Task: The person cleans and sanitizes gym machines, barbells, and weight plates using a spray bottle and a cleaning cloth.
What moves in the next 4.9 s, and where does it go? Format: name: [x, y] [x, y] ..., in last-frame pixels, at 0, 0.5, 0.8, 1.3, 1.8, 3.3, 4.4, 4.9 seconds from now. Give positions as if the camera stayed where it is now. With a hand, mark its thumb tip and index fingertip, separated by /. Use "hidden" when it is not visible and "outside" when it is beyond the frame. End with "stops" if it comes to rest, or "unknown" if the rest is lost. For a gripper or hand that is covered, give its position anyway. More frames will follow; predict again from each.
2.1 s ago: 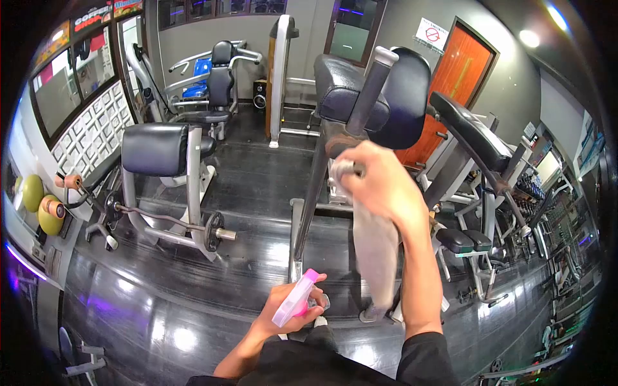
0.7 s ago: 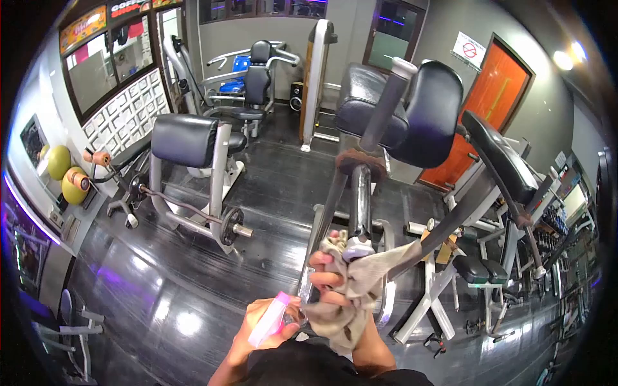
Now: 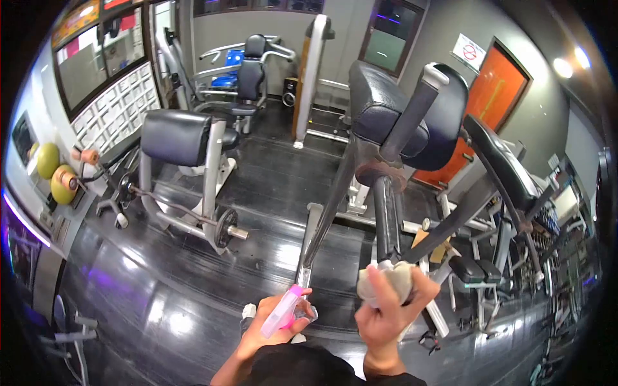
clear spray bottle with pink and white trigger: [289, 313] [269, 266] [267, 256] [279, 246] [308, 220] [311, 193] [303, 199] [306, 192]
beige cleaning cloth: [384, 283] [386, 233] [389, 227] [392, 227] [383, 186] [369, 201] [378, 204] [391, 224]
left hand: [309, 321]/[309, 293] [282, 280]/[295, 256] [273, 273]/[287, 257] [285, 267]/[304, 248] [308, 242]/[330, 226] [305, 205]/[329, 204] [299, 213]/[321, 209] [305, 207]/[327, 202]
right hand: [371, 290]/[368, 270] [378, 200]/[365, 176] [400, 209]/[391, 184] [388, 209]/[404, 190] [391, 200]/[403, 178] [365, 222]/[380, 195] [366, 206]/[376, 186] [378, 232]/[392, 210]

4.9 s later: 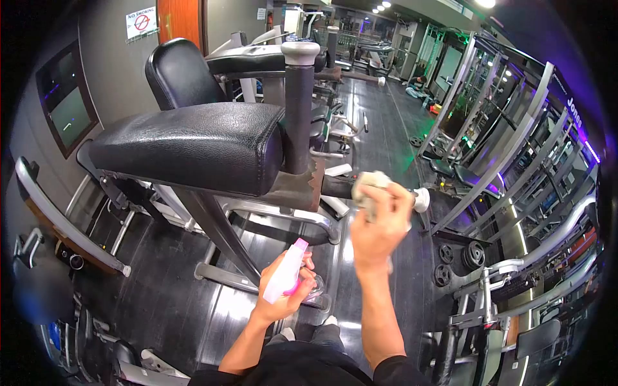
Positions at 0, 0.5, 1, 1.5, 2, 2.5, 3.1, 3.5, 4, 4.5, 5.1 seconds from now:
clear spray bottle with pink and white trigger: [292, 278] [276, 292] [271, 296] [259, 298] [260, 298] [266, 303] [266, 298] [254, 293] [244, 299] [275, 319] [260, 293]
beige cleaning cloth: [373, 193] [315, 171] [300, 185] [321, 199] [269, 167] [278, 230] [286, 102] [284, 120] [286, 202] [267, 286] [224, 278]
left hand: [314, 279]/[308, 255] [298, 292]/[289, 267] [290, 297]/[280, 272] [279, 299]/[269, 274] [280, 299]/[270, 275] [288, 305]/[277, 280] [287, 298]/[276, 275] [274, 293]/[263, 270] [265, 301]/[256, 278] [294, 325]/[290, 305] [271, 307]/[243, 270]
right hand: [368, 206]/[367, 188] [315, 179]/[312, 158] [306, 182]/[294, 161] [346, 146]/[350, 112] [311, 185]/[292, 134] [312, 225]/[308, 218] [306, 5]/outside [277, 47]/[282, 41] [327, 197]/[296, 169] [270, 279]/[271, 270] [265, 320]/[261, 273]

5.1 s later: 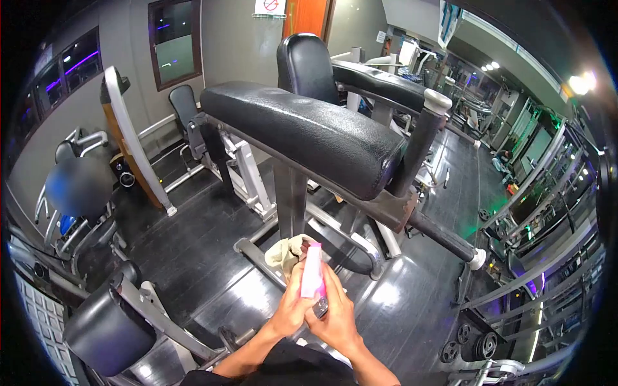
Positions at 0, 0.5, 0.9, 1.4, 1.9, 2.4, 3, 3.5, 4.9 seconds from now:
clear spray bottle with pink and white trigger: [315, 282] [386, 245] [384, 223] [400, 239] [401, 245] [378, 240] [379, 258] [374, 250] [314, 235]
beige cleaning cloth: [290, 255] [274, 222] [289, 181] [314, 133] [335, 150] [351, 181] [278, 119] [256, 100] [212, 100]
left hand: [318, 297]/[309, 257] [280, 238]/[275, 215] [300, 199]/[295, 176] [318, 146]/[319, 134] [335, 165]/[329, 158] [353, 198]/[357, 185] [299, 134]/[293, 115] [268, 108]/[269, 91] [212, 85]/[215, 80]
right hand: [305, 306]/[325, 265] [371, 234]/[382, 216] [363, 213]/[373, 197] [388, 226]/[400, 211] [392, 233]/[406, 218] [370, 226]/[383, 214] [374, 245]/[388, 233] [371, 235]/[388, 228] [316, 221]/[333, 215]

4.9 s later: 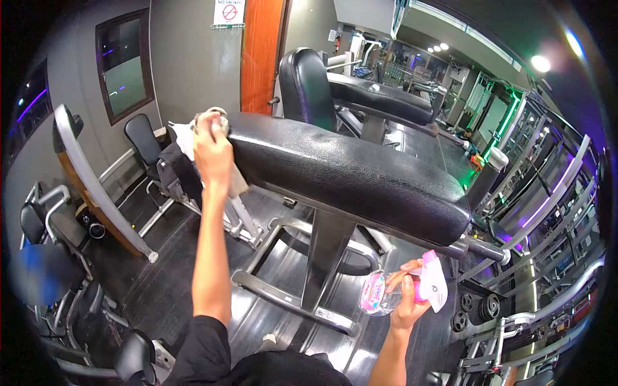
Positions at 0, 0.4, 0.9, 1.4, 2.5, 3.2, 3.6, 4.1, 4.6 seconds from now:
clear spray bottle with pink and white trigger: [408, 288] [417, 295] [427, 303] [422, 301] [399, 294] [411, 298] [410, 300] [347, 294] [340, 298]
beige cleaning cloth: [216, 143] [387, 208] [326, 190] [281, 155] [213, 136] [299, 191] [362, 205] [342, 262] [362, 283]
left hand: [213, 122]/[214, 115] [425, 215]/[434, 206] [332, 186]/[337, 180] [307, 145]/[306, 136] [212, 133]/[213, 115] [320, 194]/[316, 185] [391, 245]/[403, 219] [347, 328]/[352, 274] [350, 317]/[358, 288]
right hand: [407, 276]/[418, 265] [415, 286]/[429, 275] [431, 296]/[440, 277] [423, 294]/[434, 275] [400, 288]/[412, 275] [411, 290]/[421, 273] [407, 296]/[417, 279] [322, 309]/[351, 273] [356, 291]/[369, 272]

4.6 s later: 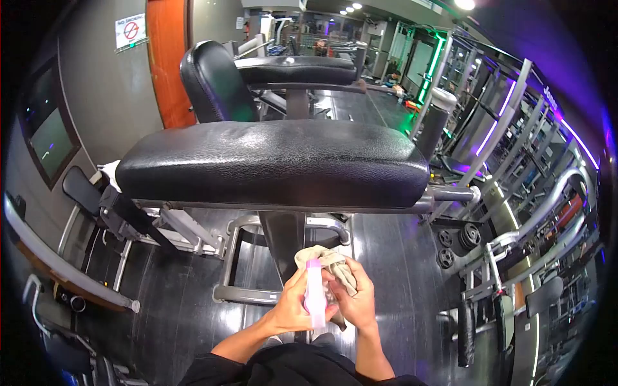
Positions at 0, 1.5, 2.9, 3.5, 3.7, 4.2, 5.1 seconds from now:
clear spray bottle with pink and white trigger: [317, 294] [243, 303] [198, 329] [182, 324] [190, 305] [171, 276] [129, 243]
beige cleaning cloth: [333, 270] [282, 238] [254, 230] [256, 228] [252, 226] [220, 224] [173, 231]
left hand: [334, 309]/[331, 278] [258, 313]/[255, 284] [214, 332]/[200, 305] [197, 323]/[173, 295] [208, 305]/[191, 279] [187, 276]/[172, 251] [140, 253]/[141, 225]
right hand: [330, 280]/[336, 257] [296, 234]/[297, 223] [269, 236]/[262, 207] [258, 234]/[290, 211] [236, 236]/[289, 213] [209, 238]/[209, 218] [171, 238]/[169, 226]

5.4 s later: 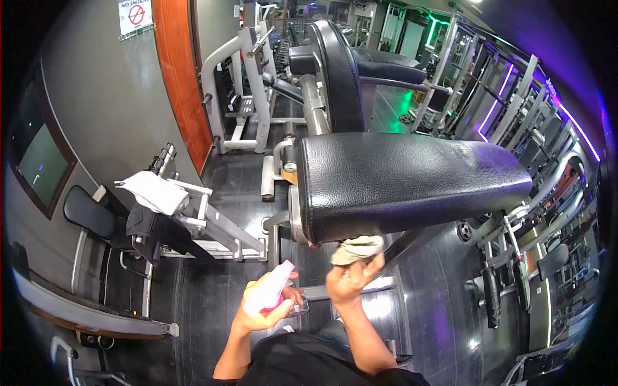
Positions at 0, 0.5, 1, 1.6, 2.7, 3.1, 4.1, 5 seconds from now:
clear spray bottle with pink and white trigger: [275, 293] [280, 306] [280, 308] [282, 292] [224, 262] [224, 262] [220, 254] [222, 256]
beige cleaning cloth: [355, 251] [347, 254] [332, 260] [331, 259] [294, 183] [300, 168] [295, 198] [293, 225]
left hand: [292, 302]/[291, 265] [299, 316]/[302, 286] [297, 315]/[299, 289] [302, 299]/[301, 270] [231, 275]/[245, 256] [230, 275]/[246, 257] [227, 266]/[238, 247] [230, 271]/[244, 251]
right hand: [338, 258]/[343, 246] [344, 255]/[350, 242] [337, 262]/[338, 250] [320, 270]/[320, 256] [284, 196]/[288, 169] [291, 146]/[298, 119] [283, 198]/[289, 167] [276, 241]/[288, 215]

